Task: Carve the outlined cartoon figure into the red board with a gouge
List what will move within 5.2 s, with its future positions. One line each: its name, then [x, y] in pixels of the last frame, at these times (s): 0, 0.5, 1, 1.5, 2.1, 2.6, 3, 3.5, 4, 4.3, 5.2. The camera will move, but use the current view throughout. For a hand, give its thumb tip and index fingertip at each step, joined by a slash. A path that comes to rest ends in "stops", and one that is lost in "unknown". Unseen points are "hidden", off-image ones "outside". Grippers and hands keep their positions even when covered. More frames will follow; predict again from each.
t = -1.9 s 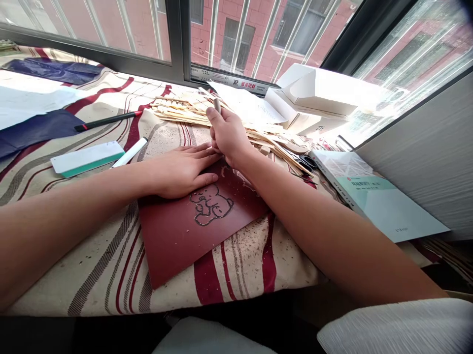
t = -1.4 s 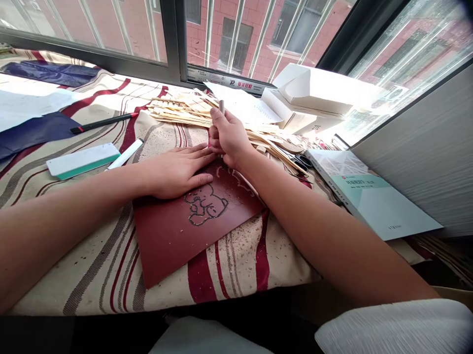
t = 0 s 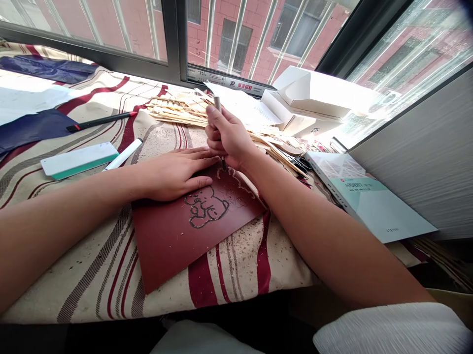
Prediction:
metal carving gouge: [220, 132] [217, 130] [217, 129] [214, 130] [221, 132] [231, 126] [239, 120] [225, 133] [223, 134] [231, 137] [231, 135]
left hand: [213, 179]/[218, 161] [213, 180]/[218, 165] [213, 179]/[218, 161] [214, 178]/[221, 160] [214, 178]/[220, 157] [214, 178]/[219, 157] [213, 183]/[224, 178] [206, 178]/[213, 162] [209, 187]/[219, 162] [210, 186]/[220, 160] [203, 172]/[219, 160]
right hand: [200, 99]/[215, 121] [194, 101]/[208, 122] [198, 102]/[212, 123] [193, 106]/[208, 128] [199, 92]/[217, 126] unknown

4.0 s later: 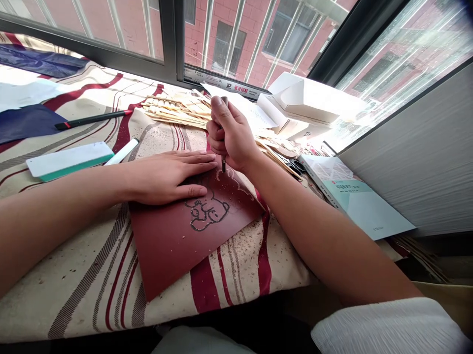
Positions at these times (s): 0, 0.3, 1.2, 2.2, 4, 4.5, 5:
metal carving gouge: [224, 136] [230, 139] [231, 137] [238, 135] hidden [234, 138] [241, 141]
left hand: [209, 189]/[218, 163] [210, 187]/[219, 162] [203, 173]/[217, 161] [204, 171]/[204, 169] [210, 179]/[218, 168] stops
right hand: [205, 75]/[221, 118] [227, 98]/[231, 121] [224, 83]/[234, 123] [230, 81]/[240, 116] unknown

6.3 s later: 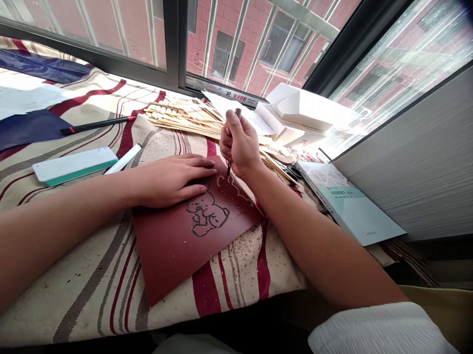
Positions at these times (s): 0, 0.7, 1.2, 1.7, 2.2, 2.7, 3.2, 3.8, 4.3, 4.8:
right hand: [229, 95]/[232, 130] [214, 106]/[222, 129] [218, 108]/[230, 133] [217, 104]/[230, 134] [229, 87]/[234, 131] [225, 93]/[231, 129] [217, 100]/[227, 134] [215, 102]/[228, 137] [236, 113]/[228, 133] [236, 114]/[228, 125]

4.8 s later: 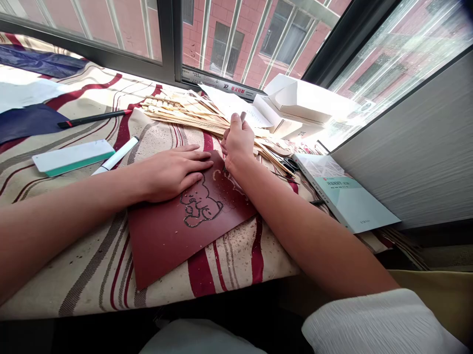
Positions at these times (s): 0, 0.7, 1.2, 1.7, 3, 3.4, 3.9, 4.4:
metal carving gouge: [236, 140] [230, 138] [231, 137] [236, 135] [225, 134] [239, 133] [239, 136] [241, 137]
red board with cartoon rabbit outline: [186, 216] [188, 212] [191, 202] [196, 193] [202, 198] stops
left hand: [202, 173]/[211, 163] [163, 237]/[184, 183] [164, 256]/[190, 200] [207, 173]/[204, 163] [201, 161]/[210, 158] [201, 163]/[208, 158] [197, 162]/[206, 157] [194, 164]/[208, 159]
right hand: [232, 105]/[224, 118] [224, 103]/[228, 122] [224, 99]/[231, 120] [233, 95]/[235, 121] [206, 97]/[219, 128] [234, 88]/[240, 119] [234, 91]/[238, 118] [239, 96]/[240, 123]

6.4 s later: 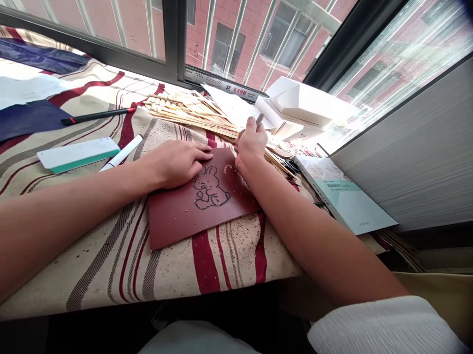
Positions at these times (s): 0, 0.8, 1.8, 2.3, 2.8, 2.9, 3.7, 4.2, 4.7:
metal carving gouge: [246, 134] [257, 111] [244, 140] [247, 141] [238, 137] [231, 137] [242, 143] [239, 141] [249, 142]
left hand: [200, 164]/[210, 157] [205, 164]/[209, 160] [212, 179]/[215, 159] [213, 180]/[215, 160] [214, 175]/[216, 158] [214, 174]/[217, 158] [213, 173]/[215, 157] [211, 173]/[213, 156] [212, 177]/[213, 161]

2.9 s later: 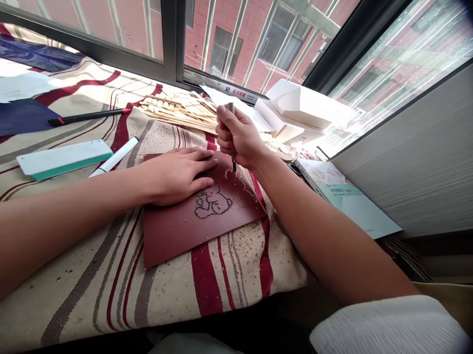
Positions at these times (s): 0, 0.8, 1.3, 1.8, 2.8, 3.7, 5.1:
metal carving gouge: [233, 140] [243, 146] [241, 143] [251, 145] [246, 152] [247, 141] [236, 140]
right hand: [214, 96]/[228, 122] [238, 105]/[242, 127] [232, 99]/[239, 125] [258, 105]/[258, 125] [256, 123]/[255, 134] [248, 96]/[248, 123] [227, 103]/[234, 120]

